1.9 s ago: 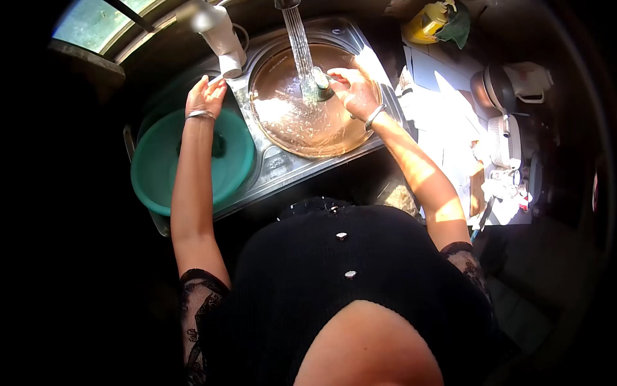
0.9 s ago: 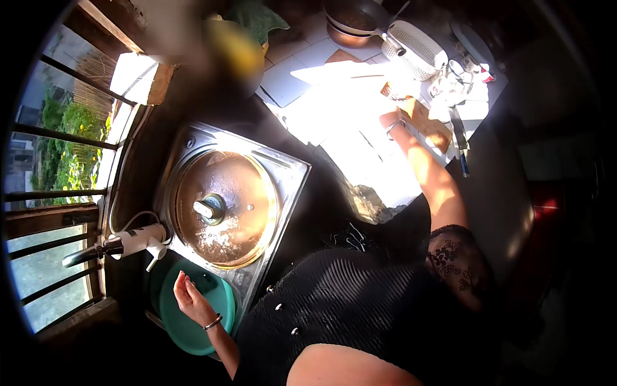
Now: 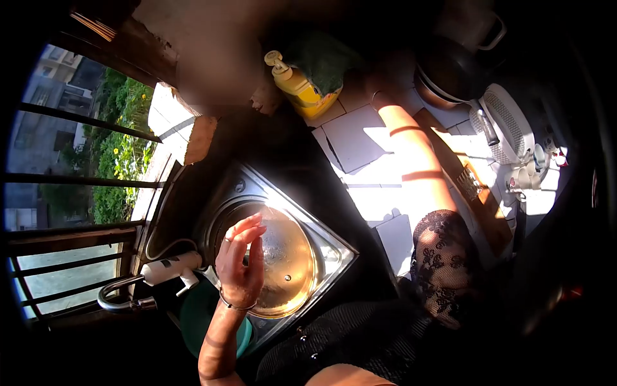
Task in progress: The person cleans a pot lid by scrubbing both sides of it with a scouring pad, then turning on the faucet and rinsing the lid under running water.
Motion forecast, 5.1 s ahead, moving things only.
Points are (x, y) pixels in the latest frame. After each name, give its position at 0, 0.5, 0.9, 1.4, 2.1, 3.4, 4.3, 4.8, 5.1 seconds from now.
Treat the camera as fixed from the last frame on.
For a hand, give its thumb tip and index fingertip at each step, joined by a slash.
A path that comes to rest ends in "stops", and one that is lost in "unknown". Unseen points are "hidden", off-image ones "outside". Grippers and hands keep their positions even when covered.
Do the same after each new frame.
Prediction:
glass pot lid with knob: (270, 262) (270, 262) (270, 262) (270, 262) (270, 262) (257, 295) (254, 299) stops
steel wool scouring pad: hidden (353, 109) (301, 97) (298, 93) (293, 233) (275, 289) (253, 310) (261, 311) (261, 281)
left hand: (256, 239)/(261, 230) (261, 85)/(265, 55) (261, 91)/(270, 50) (268, 92)/(276, 57) (229, 277)/(236, 258) (247, 311)/(239, 303) (237, 305)/(233, 305) unknown
right hand: (367, 84)/(364, 70) (358, 97)/(357, 95) (308, 81)/(300, 74) (310, 85)/(300, 80) (303, 232)/(291, 225) (279, 290)/(269, 281) (260, 322)/(257, 315) (268, 321)/(264, 314) (265, 292)/(269, 285)

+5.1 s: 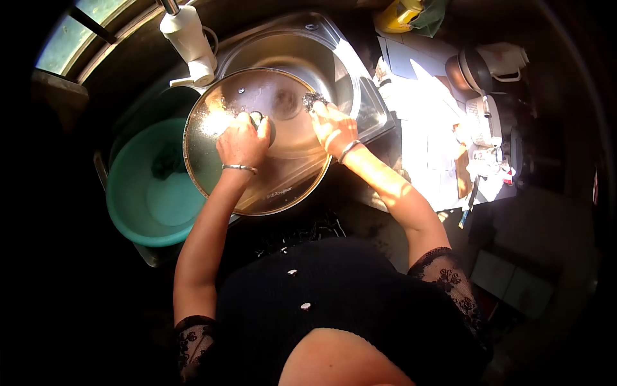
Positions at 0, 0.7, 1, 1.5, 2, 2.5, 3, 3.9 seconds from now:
steel wool scouring pad: (313, 102) (290, 81) (304, 89) (284, 119) (290, 146) (284, 125) (288, 74) (282, 70)
left hand: (265, 119)/(248, 125) (265, 119)/(248, 127) (266, 121)/(249, 128) (265, 121)/(247, 127) (265, 120)/(246, 126) (256, 113)/(239, 129) (250, 113)/(232, 128) (248, 113)/(234, 126)
right hand: (312, 116)/(317, 112) (298, 90)/(299, 89) (311, 101)/(311, 96) (291, 136)/(286, 126) (297, 157)/(293, 146) (288, 143)/(286, 129) (289, 85)/(291, 80) (287, 80)/(288, 76)

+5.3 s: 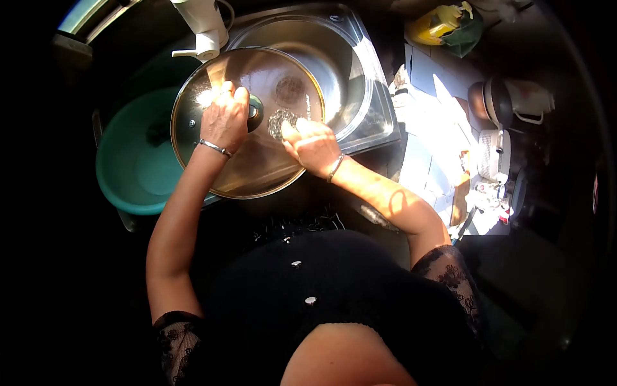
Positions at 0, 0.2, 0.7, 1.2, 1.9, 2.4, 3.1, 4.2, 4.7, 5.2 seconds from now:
steel wool scouring pad: (283, 124) (304, 85) (314, 113) (313, 119) (302, 70) (279, 90) (299, 74) (281, 121) (279, 137) (294, 100)
left hand: (238, 106)/(239, 101) (236, 105)/(238, 101) (236, 106)/(237, 102) (237, 107)/(238, 103) (236, 110)/(239, 102) (239, 104)/(239, 103) (238, 109)/(239, 107) (234, 105)/(232, 100) (253, 117)/(232, 113) (261, 113)/(239, 116)
right hand: (287, 142)/(285, 128) (305, 100)/(309, 95) (311, 129)/(316, 120) (313, 127)/(316, 121) (302, 82)/(308, 79) (280, 108)/(284, 100) (299, 94)/(305, 90) (282, 140)/(286, 129) (278, 158)/(285, 144) (294, 119)/(298, 112)

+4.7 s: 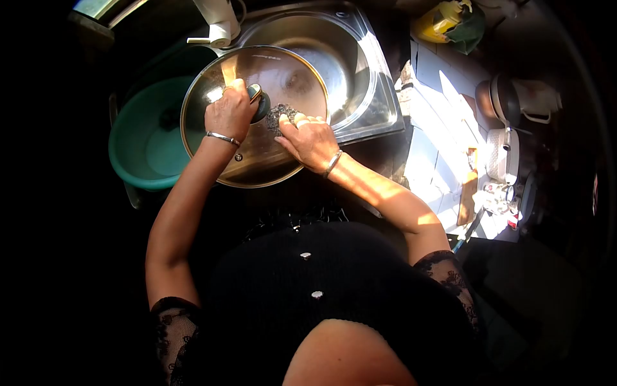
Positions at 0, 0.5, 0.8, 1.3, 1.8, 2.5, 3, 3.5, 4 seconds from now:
steel wool scouring pad: (281, 118) (298, 86) (297, 55) (296, 58) (284, 95) (283, 81) (304, 121) (318, 108) (313, 77)
right hand: (281, 138)/(287, 125) (298, 103)/(302, 97) (298, 69)/(304, 68) (294, 68)/(301, 67) (284, 115)/(291, 109) (284, 96)/(288, 92) (304, 138)/(306, 127) (320, 122)/(322, 116) (313, 90)/(317, 86)

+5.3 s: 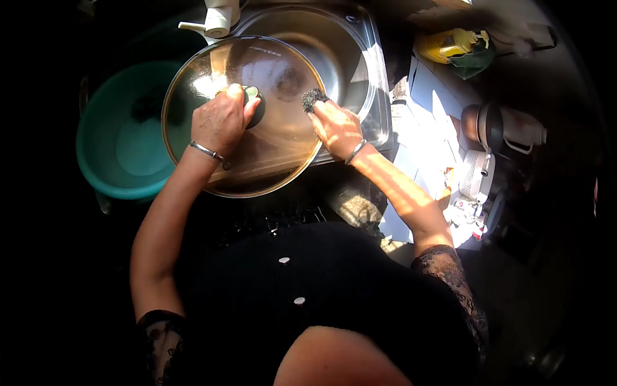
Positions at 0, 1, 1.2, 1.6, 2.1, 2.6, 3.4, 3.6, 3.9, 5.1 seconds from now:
steel wool scouring pad: (313, 100) (281, 116) (282, 106) (279, 114) (283, 80) (304, 79) (313, 75) (315, 126) (313, 72) (315, 66)
right hand: (311, 117)/(316, 113) (277, 140)/(285, 130) (278, 124)/(285, 118) (274, 134)/(283, 127) (280, 91)/(287, 89) (301, 90)/(307, 89) (309, 86)/(314, 84) (311, 143)/(318, 138) (309, 84)/(316, 81) (311, 76)/(317, 74)

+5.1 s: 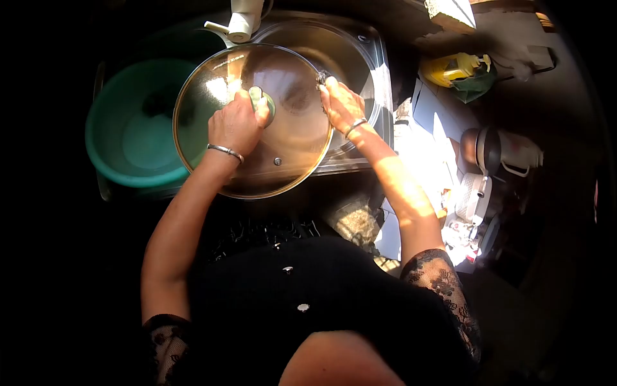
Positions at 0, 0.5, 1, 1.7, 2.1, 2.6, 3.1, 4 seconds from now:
steel wool scouring pad: (326, 79) (305, 71) (306, 69) (310, 130) (322, 138) (326, 88) (324, 87) (297, 93)
left hand: (264, 101)/(244, 106) (265, 102)/(244, 108) (264, 103)/(243, 107) (265, 100)/(242, 104) (265, 100)/(242, 103) (241, 108)/(253, 97) (254, 107)/(255, 98) (264, 122)/(259, 109)
right hand: (321, 88)/(327, 88) (304, 84)/(311, 83) (304, 80)/(310, 79) (304, 144)/(312, 141) (315, 151)/(322, 147) (326, 88)/(331, 86) (324, 91)/(331, 87) (292, 107)/(297, 104)

